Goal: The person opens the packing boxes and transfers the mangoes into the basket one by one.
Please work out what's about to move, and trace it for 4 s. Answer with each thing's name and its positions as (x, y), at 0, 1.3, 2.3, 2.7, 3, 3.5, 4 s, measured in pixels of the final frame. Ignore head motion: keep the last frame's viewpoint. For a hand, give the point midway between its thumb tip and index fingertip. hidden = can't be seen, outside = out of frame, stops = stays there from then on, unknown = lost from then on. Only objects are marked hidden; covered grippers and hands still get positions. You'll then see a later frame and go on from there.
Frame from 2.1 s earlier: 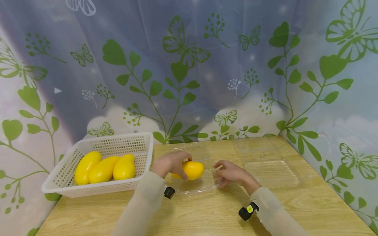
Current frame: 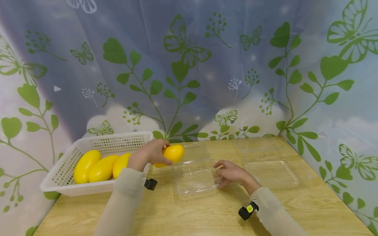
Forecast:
yellow mango: (169, 155) (157, 148) (137, 145) (134, 146) (133, 147) stops
left hand: (173, 153) (161, 147) (145, 142) (141, 142) stops

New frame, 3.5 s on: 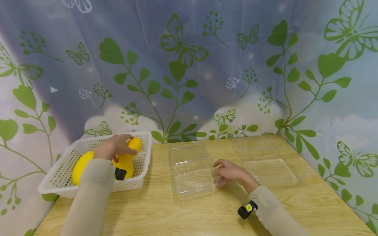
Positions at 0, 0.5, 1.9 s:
yellow mango: (132, 148) (133, 150) (135, 156)
left hand: (138, 144) (138, 144) (140, 152)

